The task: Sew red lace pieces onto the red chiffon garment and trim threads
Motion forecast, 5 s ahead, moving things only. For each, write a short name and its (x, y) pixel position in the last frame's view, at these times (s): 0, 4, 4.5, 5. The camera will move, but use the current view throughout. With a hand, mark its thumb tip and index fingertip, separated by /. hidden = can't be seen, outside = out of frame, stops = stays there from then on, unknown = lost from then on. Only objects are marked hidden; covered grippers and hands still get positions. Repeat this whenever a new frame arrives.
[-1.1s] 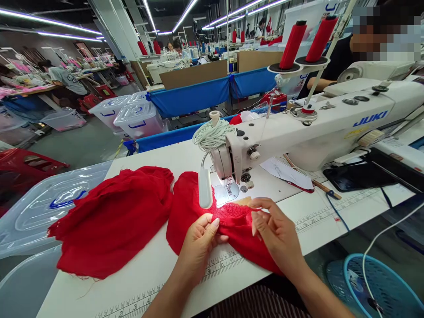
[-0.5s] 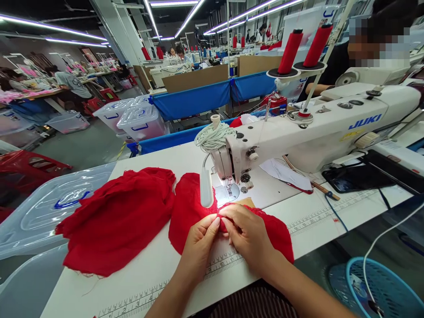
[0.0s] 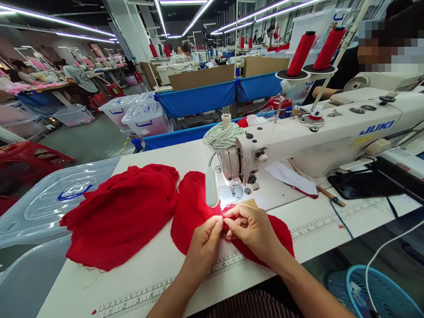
red lace-trimmed chiffon piece: (268, 234) hidden hidden (236, 240)

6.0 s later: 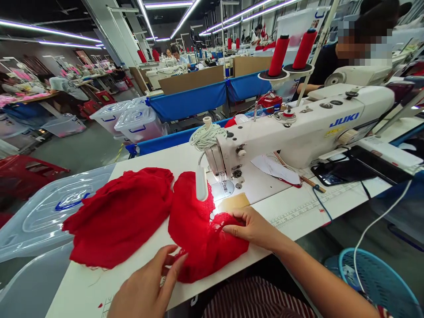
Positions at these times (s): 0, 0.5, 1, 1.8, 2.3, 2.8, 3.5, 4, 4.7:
red lace-trimmed chiffon piece: (211, 247) (203, 242) (196, 242) (191, 245) (184, 245) (215, 254) (234, 247) stops
oval red chiffon piece: (187, 201) (187, 201) (187, 201) (187, 201) (187, 201) (199, 216) (193, 236) (191, 220) (195, 268)
left hand: (184, 259)/(179, 247) (214, 205)/(210, 215) (217, 208)/(216, 217) (218, 212)/(211, 221) (200, 204)/(201, 214) (194, 205)/(194, 201) (158, 264)/(165, 242) outside/(139, 316) (192, 237)/(190, 205)
right hand: (223, 229)/(227, 236) (221, 211)/(215, 214) (221, 210)/(221, 217) (219, 211)/(222, 217) (224, 210)/(226, 218) (226, 210)/(237, 220) (220, 227)/(212, 232) (206, 230)/(205, 239) (195, 234)/(188, 232)

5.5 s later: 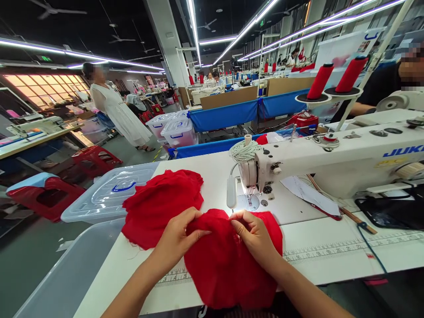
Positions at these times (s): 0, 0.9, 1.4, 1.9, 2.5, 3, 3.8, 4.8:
red lace-trimmed chiffon piece: (268, 243) (268, 243) (268, 243) (268, 243) (255, 257) (225, 243) (224, 241) (231, 231)
oval red chiffon piece: (217, 258) (198, 242) (206, 141) (216, 165) stops
left hand: (207, 227)/(204, 231) (192, 199)/(195, 201) (198, 132)/(205, 130) (225, 165)/(221, 160) (249, 221)/(244, 225) (241, 210)/(239, 214) (238, 209)/(234, 215) (235, 234)/(232, 239)
right hand: (232, 221)/(230, 225) (220, 242)/(219, 223) (229, 231)/(224, 223) (226, 243)/(221, 243) (263, 215)/(260, 212) (244, 215)/(243, 217) (243, 214)/(245, 220) (235, 236)/(232, 219)

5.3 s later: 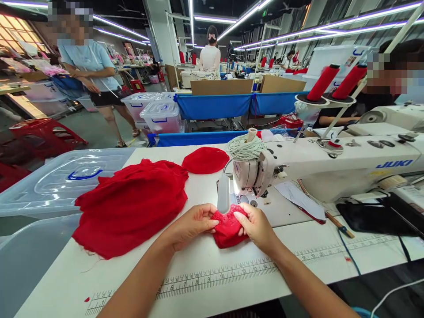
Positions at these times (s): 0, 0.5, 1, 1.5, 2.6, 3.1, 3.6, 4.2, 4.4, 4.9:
red lace-trimmed chiffon piece: (230, 227) (235, 222) (246, 219) (249, 219) (234, 214) (223, 216) stops
red lace-trimmed chiffon piece: hidden hidden hidden hidden hidden hidden hidden hidden (107, 199) outside
left hand: (225, 224)/(218, 224) (225, 226)/(223, 223) (231, 221)/(227, 226) (236, 220)/(235, 224) (199, 192)/(206, 172) (153, 175)/(154, 174) (130, 176)/(137, 171) (136, 186)/(144, 187) (100, 181)/(114, 180) outside
right hand: (234, 214)/(237, 222) (243, 208)/(245, 218) (231, 220)/(225, 215) (230, 217)/(226, 218) (225, 231)/(212, 225) (221, 246)/(204, 240) (221, 249)/(206, 253) (216, 251)/(203, 257) (214, 254)/(201, 261) (211, 262)/(200, 268)

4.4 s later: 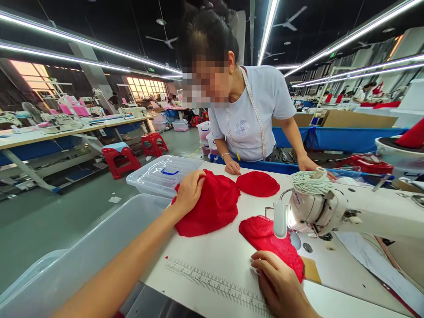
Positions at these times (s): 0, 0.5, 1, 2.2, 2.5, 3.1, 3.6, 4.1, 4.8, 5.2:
red lace-trimmed chiffon piece: (202, 190) (181, 182) (242, 284) (265, 271) (263, 271) (261, 270) (261, 268) (261, 266) (296, 291) (287, 294)
left hand: (203, 177)/(207, 179) (185, 154)/(182, 163) (276, 251)/(256, 256) (288, 245)/(282, 248) (287, 245)/(280, 250) (282, 242)/(278, 244) (280, 240)/(276, 240) (282, 242)/(276, 243) (274, 272)/(266, 268) (291, 280)/(290, 283)
right hand: (263, 269)/(251, 268) (261, 275)/(251, 275) (272, 265)/(277, 274) (291, 249)/(287, 250) (287, 248)/(285, 249) (289, 250)/(283, 246) (286, 247)/(281, 246) (284, 242)/(283, 247) (324, 275)/(332, 294) (294, 298)/(293, 264)

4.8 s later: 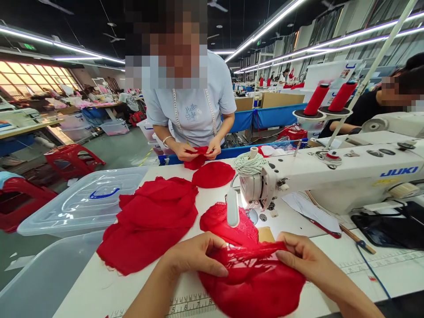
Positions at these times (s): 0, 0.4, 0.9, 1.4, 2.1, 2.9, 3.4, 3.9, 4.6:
red lace-trimmed chiffon piece: (253, 280) (246, 289) (256, 282) (259, 282) (260, 277) (259, 275) (261, 273) (261, 275) (291, 282)
left hand: (230, 275)/(224, 271) (247, 273)/(248, 274) (245, 250)/(235, 252) (244, 241)/(238, 246) (244, 235)/(243, 239) (246, 233)/(243, 235) (244, 232)/(242, 232) (244, 233)/(241, 233) (283, 246)/(267, 240)
right hand: (272, 251)/(281, 260) (254, 284)/(250, 248) (247, 240)/(250, 250) (252, 234)/(248, 236) (261, 237)/(258, 233) (250, 240)/(252, 227) (257, 235)/(253, 239) (256, 235)/(254, 241) (306, 238)/(291, 237)

